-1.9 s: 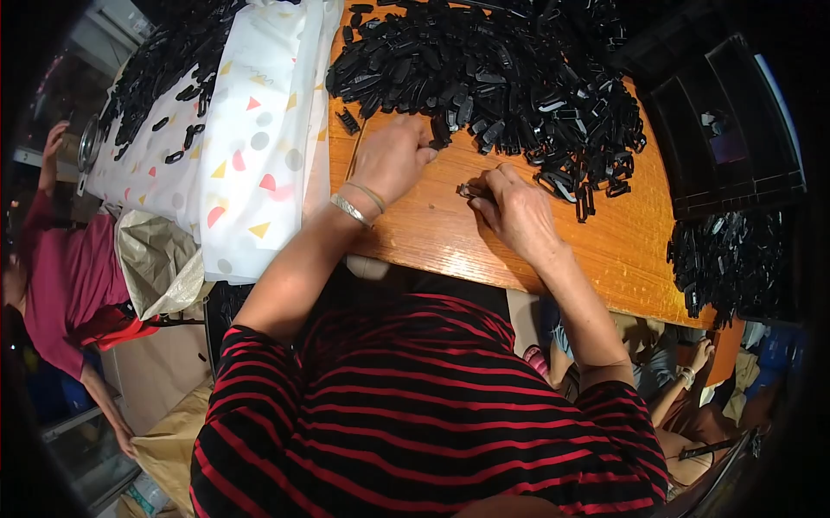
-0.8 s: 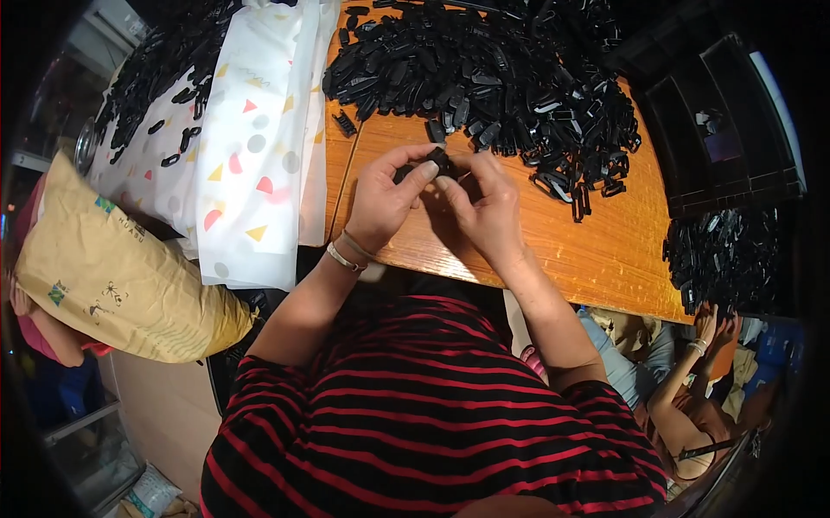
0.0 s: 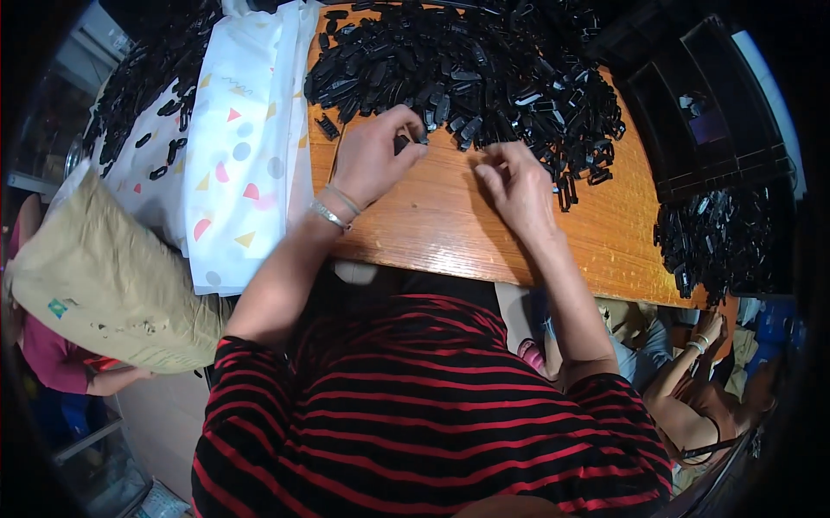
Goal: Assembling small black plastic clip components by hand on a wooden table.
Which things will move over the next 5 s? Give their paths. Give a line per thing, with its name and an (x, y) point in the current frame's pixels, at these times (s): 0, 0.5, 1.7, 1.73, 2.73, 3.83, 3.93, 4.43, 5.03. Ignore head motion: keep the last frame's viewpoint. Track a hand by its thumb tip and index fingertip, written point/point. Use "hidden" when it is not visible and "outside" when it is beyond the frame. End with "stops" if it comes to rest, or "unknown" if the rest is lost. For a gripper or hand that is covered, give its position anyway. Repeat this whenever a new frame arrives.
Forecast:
black plastic clip body: hidden (413, 145) (412, 169) (413, 170) (426, 175) (402, 235) hidden hidden hidden
black plastic clip frame: hidden (496, 159) (478, 186) (478, 187) (442, 176) hidden hidden hidden hidden
black plastic clip frame: hidden hidden hidden hidden hidden hidden hidden (477, 162) (448, 194)
left hand: (425, 144)/(419, 132) (403, 144)/(400, 140) (413, 178)/(414, 162) (415, 179)/(416, 163) (423, 187)/(429, 168) (397, 215)/(404, 229) (376, 232)/(382, 249) (310, 323)/(304, 311) (323, 130)/(328, 120)
right hand: (483, 168)/(491, 148) (497, 169)/(502, 151) (476, 193)/(481, 173) (476, 194)/(480, 175) (444, 190)/(450, 175) (387, 247)/(398, 220) (384, 259)/(391, 237) (492, 172)/(492, 159) (449, 202)/(453, 189)

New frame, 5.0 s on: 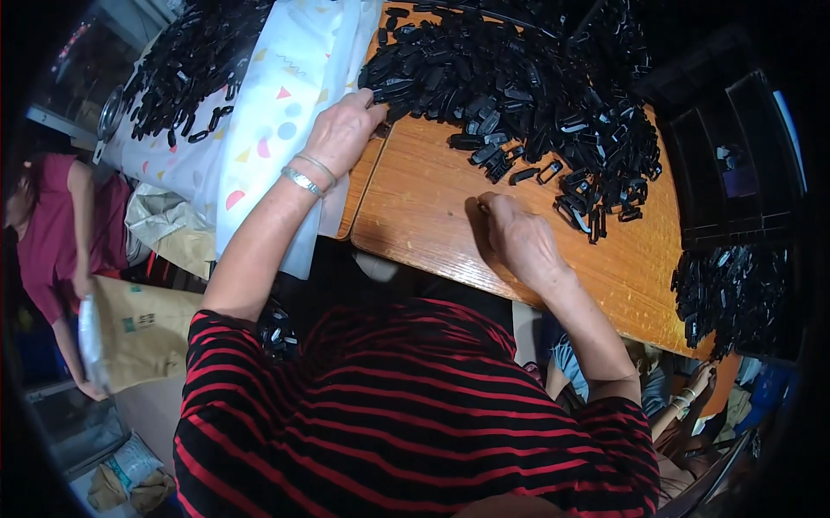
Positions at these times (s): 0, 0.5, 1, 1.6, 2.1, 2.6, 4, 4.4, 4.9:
black plastic clip body: (381, 128) (447, 170) (466, 183) (467, 180) (462, 188) (468, 215) hidden hidden hidden
black plastic clip frame: (484, 207) (503, 212) (501, 195) (486, 187) hidden hidden hidden hidden hidden
black plastic clip body: hidden hidden hidden hidden hidden hidden (469, 172) (490, 171) (483, 177)
left hand: (371, 124)/(377, 115) (447, 178)/(449, 161) (462, 187)/(466, 173) (459, 188)/(465, 172) (461, 200)/(466, 181) (467, 189)/(469, 208) (468, 165)/(450, 157) (483, 177)/(473, 165) (477, 179)/(484, 171)
right hand: (483, 215)/(489, 203) (498, 215)/(504, 194) (499, 210)/(509, 200) (484, 196)/(488, 173) (464, 209)/(472, 184) (446, 224)/(466, 193) (503, 207)/(510, 192) (516, 214)/(528, 204) (504, 198)/(513, 183)

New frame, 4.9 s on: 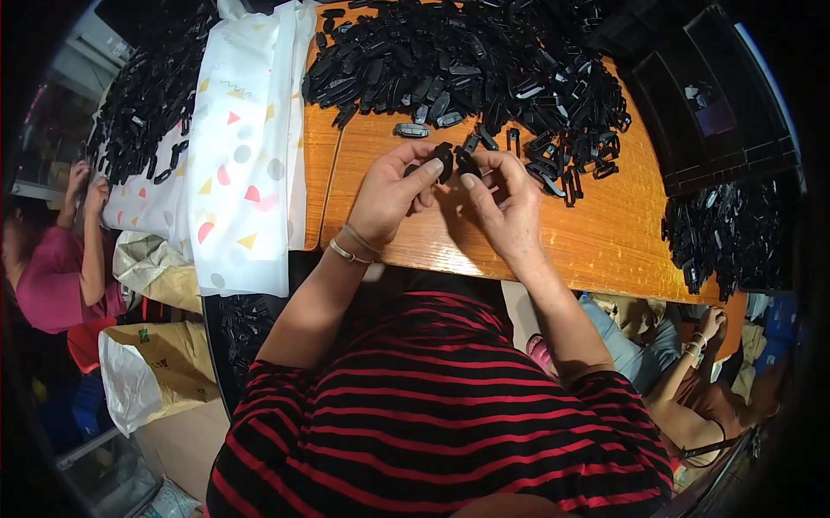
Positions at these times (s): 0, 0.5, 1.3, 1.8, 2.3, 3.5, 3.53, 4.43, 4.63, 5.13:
black plastic clip body: (442, 161) (441, 164) (436, 176) (448, 208) hidden hidden hidden hidden hidden hidden
black plastic clip body: (468, 163) (468, 163) (468, 163) (468, 163) (472, 166) (454, 155) (457, 154) (452, 157) (448, 158) (441, 158)
black plastic clip frame: (486, 137) (486, 137) (486, 137) (486, 137) (486, 134) (472, 151) (473, 151) (465, 161) (463, 161) (457, 162)
left hand: (436, 164)/(442, 155) (435, 171)/(439, 155) (441, 181)/(446, 170) (445, 181)/(452, 201) (472, 178)/(461, 161) (453, 167)/(446, 145) (453, 167)/(446, 148) (447, 168)/(451, 158) (445, 167)/(449, 155) (436, 163)/(440, 143)
right hand: (467, 178)/(474, 161) (453, 182)/(459, 166) (446, 197)/(454, 175) (424, 220)/(451, 202) (487, 138)/(490, 127) (467, 163)/(482, 157) (468, 164)/(485, 157) (460, 175)/(474, 167) (459, 175)/(472, 167) (455, 176)/(467, 164)

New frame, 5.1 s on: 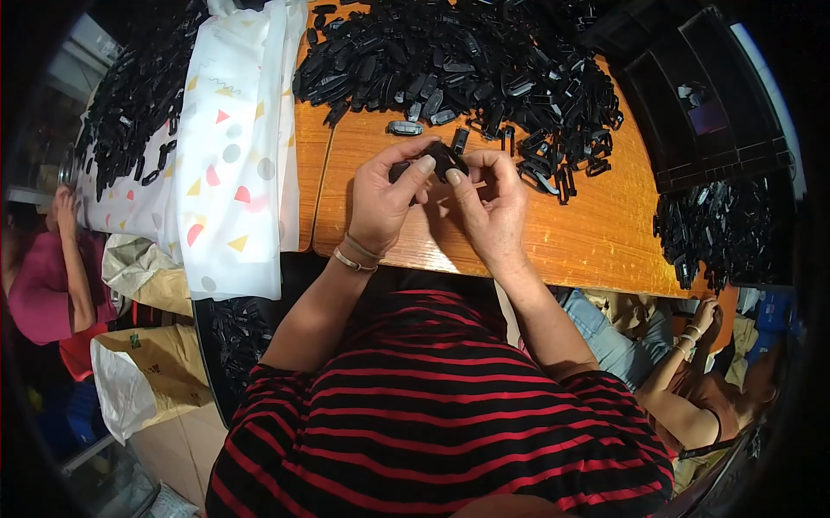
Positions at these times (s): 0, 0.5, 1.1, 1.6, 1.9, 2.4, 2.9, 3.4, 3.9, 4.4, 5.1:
black plastic clip body: (437, 157) (432, 172) (371, 254) hidden hidden hidden hidden hidden hidden hidden hidden
black plastic clip body: (405, 128) (405, 128) (405, 128) (405, 128) (405, 128) (415, 143) (414, 145) (412, 149) (407, 171) (430, 184) hidden
black plastic clip frame: (508, 140) (508, 140) (508, 140) (505, 138) (502, 139) (466, 154) (428, 145) (425, 152) hidden hidden hidden
black plastic clip frame: hidden hidden hidden hidden hidden hidden hidden hidden (527, 179) (527, 179) (486, 179)
left hand: (429, 162)/(433, 141) (431, 173)/(436, 150) (357, 237)/(364, 240) (287, 316)/(279, 308) (373, 184)/(372, 165) (414, 150)/(417, 135) (410, 156)/(415, 139) (404, 156)/(407, 138) (409, 173)/(417, 160) (426, 159)/(438, 173) (451, 147)/(443, 132)
right hand: (449, 174)/(461, 163) (437, 191)/(456, 170) (374, 265)/(365, 221) (505, 145)/(516, 133) (505, 145)/(513, 129) (465, 159)/(469, 141) (427, 159)/(434, 138) (425, 162)/(435, 144) (408, 190)/(427, 165) (417, 198)/(430, 172) (510, 180)/(518, 170)

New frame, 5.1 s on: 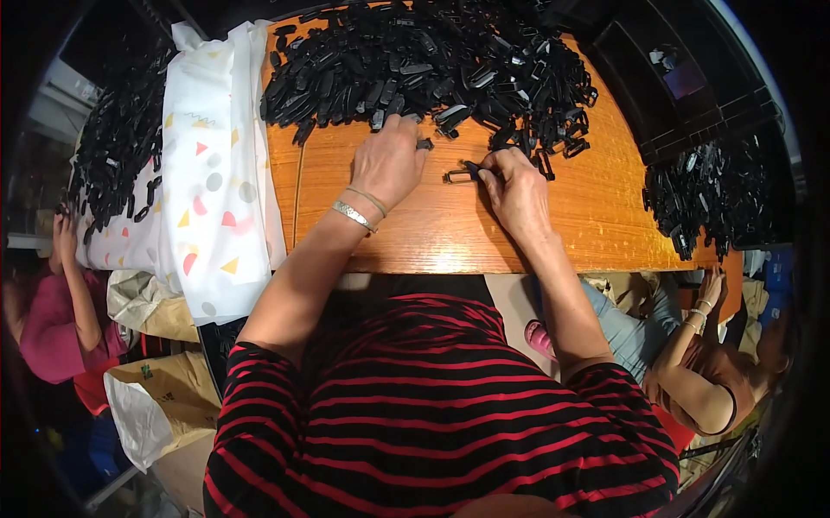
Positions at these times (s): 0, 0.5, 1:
black plastic clip body: (424, 144) (408, 150) (418, 157)
black plastic clip frame: (472, 168) (476, 168) (434, 151)
left hand: (422, 149)/(413, 136) (425, 161)/(409, 151) (431, 174)/(415, 158)
right hand: (486, 174)/(492, 163) (485, 178)/(486, 158) (433, 170)/(440, 149)

